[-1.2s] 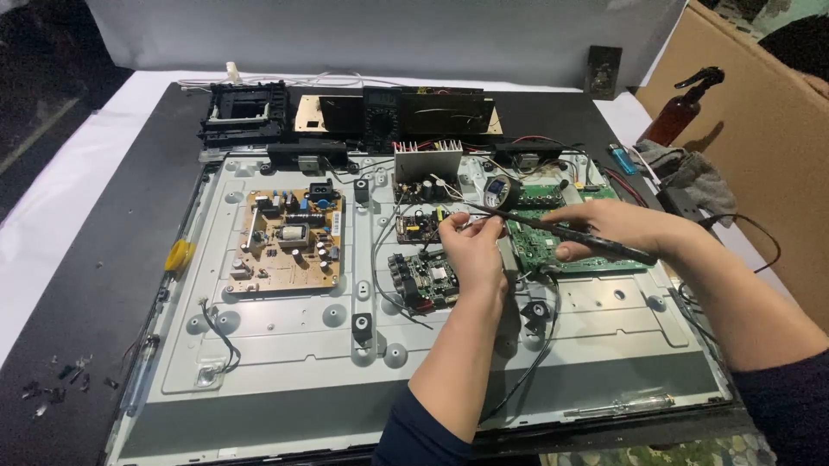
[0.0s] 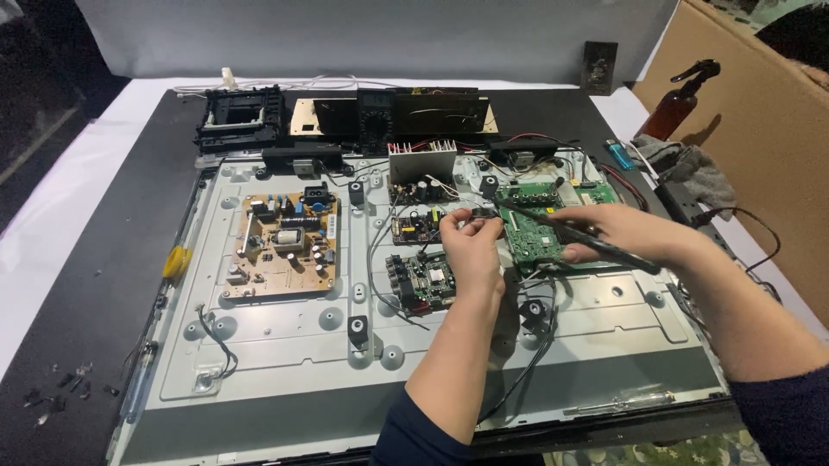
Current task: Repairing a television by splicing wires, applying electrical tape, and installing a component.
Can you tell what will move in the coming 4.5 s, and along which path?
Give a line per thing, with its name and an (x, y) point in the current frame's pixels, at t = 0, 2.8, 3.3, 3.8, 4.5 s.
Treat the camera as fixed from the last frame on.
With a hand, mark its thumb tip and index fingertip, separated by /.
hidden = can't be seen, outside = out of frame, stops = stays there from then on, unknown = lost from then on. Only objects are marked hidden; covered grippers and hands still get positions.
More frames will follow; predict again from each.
soldering iron: (586, 241) hidden hidden hidden (683, 295)
roll of black electrical tape: (473, 197) (473, 197) (473, 197) (492, 206) (554, 216)
right hand: (560, 261)/(556, 220) (495, 223)/(487, 194) (510, 252)/(502, 244) (512, 267)/(492, 254) (543, 288)/(533, 271)

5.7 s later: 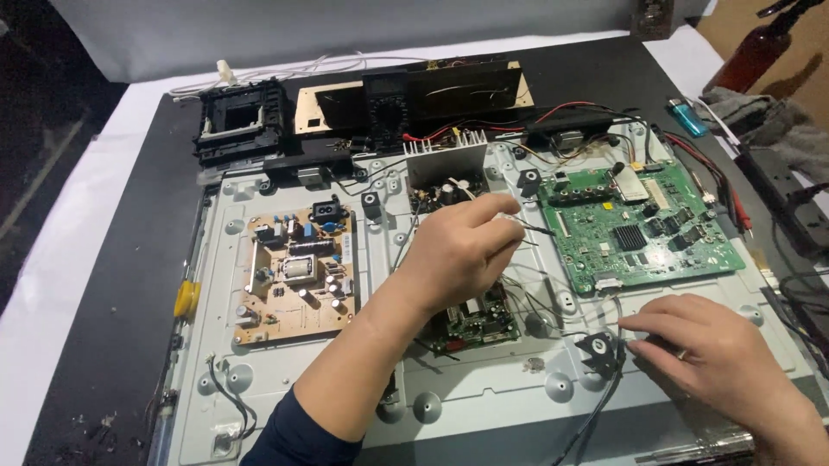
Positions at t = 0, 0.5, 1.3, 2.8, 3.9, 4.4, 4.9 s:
thin black wire: (528, 227) (537, 232) (537, 238) (528, 244) (529, 244) (537, 240) (524, 239)
left hand: (513, 236)/(513, 237) (508, 256)/(513, 253) (514, 242)/(516, 235) (525, 251)/(525, 250) (523, 257)/(520, 255) (512, 254)/(506, 260) (512, 253)/(509, 256)
right hand: (641, 350)/(630, 328) (622, 321)/(603, 304) (563, 281)/(558, 272) (535, 253)/(539, 255) (534, 260)/(538, 259) (619, 271)/(626, 248) (743, 364)/(744, 348)

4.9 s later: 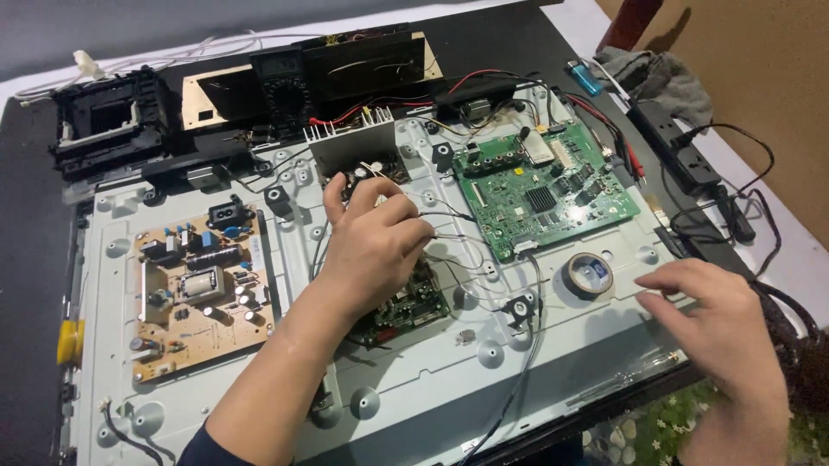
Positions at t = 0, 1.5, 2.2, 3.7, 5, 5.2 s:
roll of black electrical tape: (588, 274) (376, 192) (392, 198) (395, 194) (403, 195) (402, 192)
right hand: (644, 300)/(643, 285) (417, 197)/(411, 177) (439, 160)/(445, 167) (435, 178)/(427, 173) (420, 180)/(427, 182) (423, 173)/(427, 175)

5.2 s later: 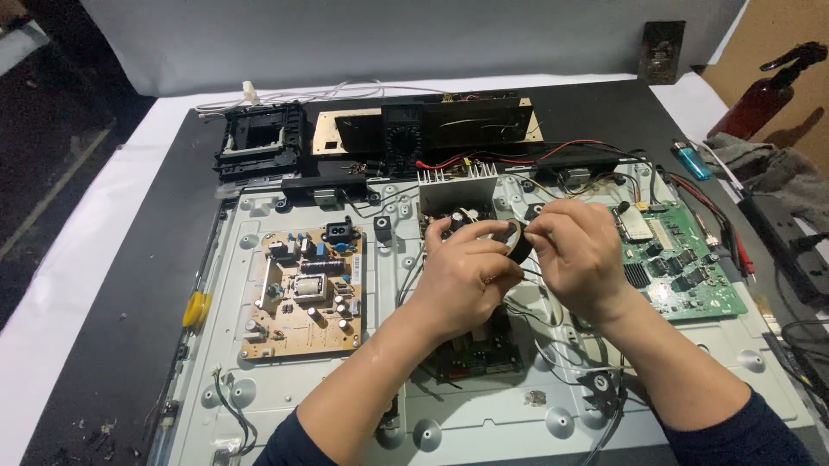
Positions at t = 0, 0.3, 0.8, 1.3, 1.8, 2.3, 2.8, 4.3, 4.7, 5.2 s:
thin white wire: (536, 290) (542, 292) (538, 294) (543, 296) (551, 298) (543, 296) (545, 298) (550, 303) (555, 298) (539, 300)
right hand: (523, 226)/(526, 229) (528, 234)/(530, 213) (518, 236)/(524, 238) (513, 243)/(523, 245) (518, 246)/(522, 218) (516, 243)/(518, 243) (518, 247)/(520, 247) (517, 249)/(525, 252) (520, 255)/(525, 227) (512, 248)/(522, 252)

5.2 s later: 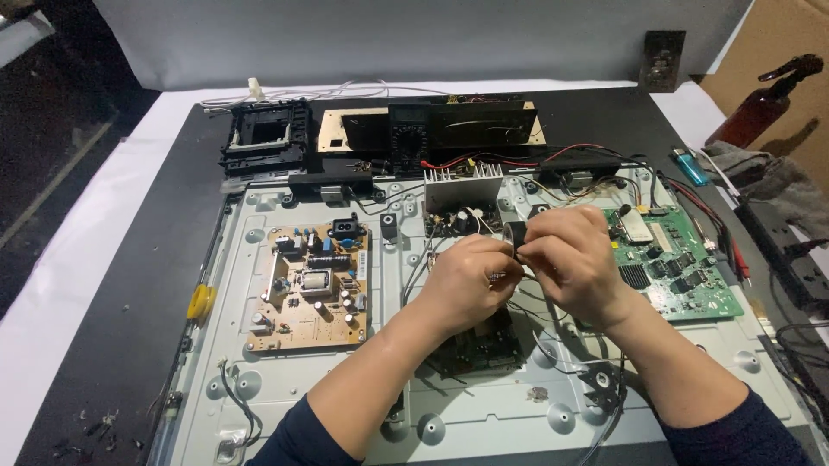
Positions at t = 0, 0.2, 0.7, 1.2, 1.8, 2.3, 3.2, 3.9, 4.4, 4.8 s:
roll of black electrical tape: (517, 237) (529, 235) (560, 234) (518, 320) (519, 295) (523, 291) (522, 292) (520, 292) (519, 288) (519, 280)
thin black wire: (528, 277) (536, 276) (535, 271) (504, 270) (513, 271) (515, 268) (517, 266) (522, 264) stops
left hand: (516, 278)/(519, 271) (515, 275)/(519, 270) (507, 266)/(511, 267) (500, 261)/(503, 264) (508, 266)/(513, 267) (511, 268)/(514, 269) (511, 273)/(516, 269) (519, 277)/(520, 269) (517, 276)/(521, 270) (524, 276)/(511, 245)
right hand: (513, 246)/(523, 250) (538, 226)/(544, 234) (584, 208)/(584, 211) (523, 290)/(524, 293) (514, 274)/(520, 275) (518, 269)/(522, 268) (517, 267)/(519, 265) (527, 265)/(528, 259) (523, 269)/(530, 270) (527, 261)/(536, 266)

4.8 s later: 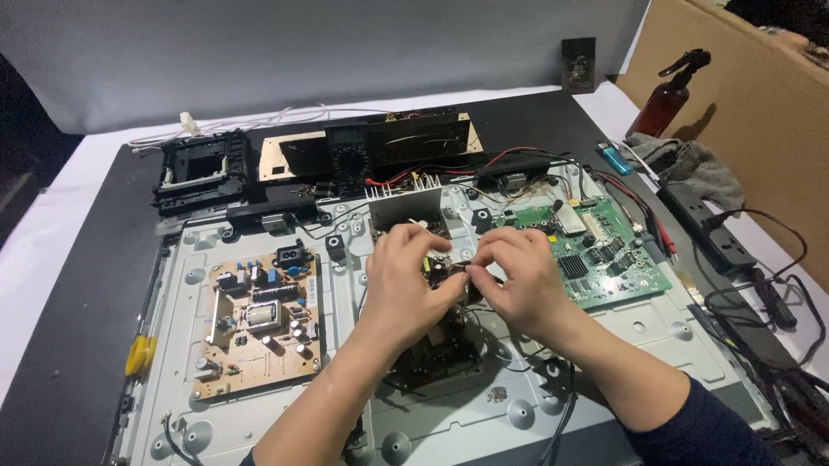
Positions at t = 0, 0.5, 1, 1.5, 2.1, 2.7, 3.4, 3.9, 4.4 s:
roll of black electrical tape: (461, 285) (460, 274) (458, 274) (458, 269) (460, 263) stops
left hand: (465, 280)/(450, 252) (468, 297)/(456, 234) (457, 279)/(462, 261) (455, 277)/(459, 265) (461, 286)/(460, 249) (458, 284)/(459, 248) (455, 283)/(458, 247) (457, 284)/(461, 249) (459, 285)/(471, 263)

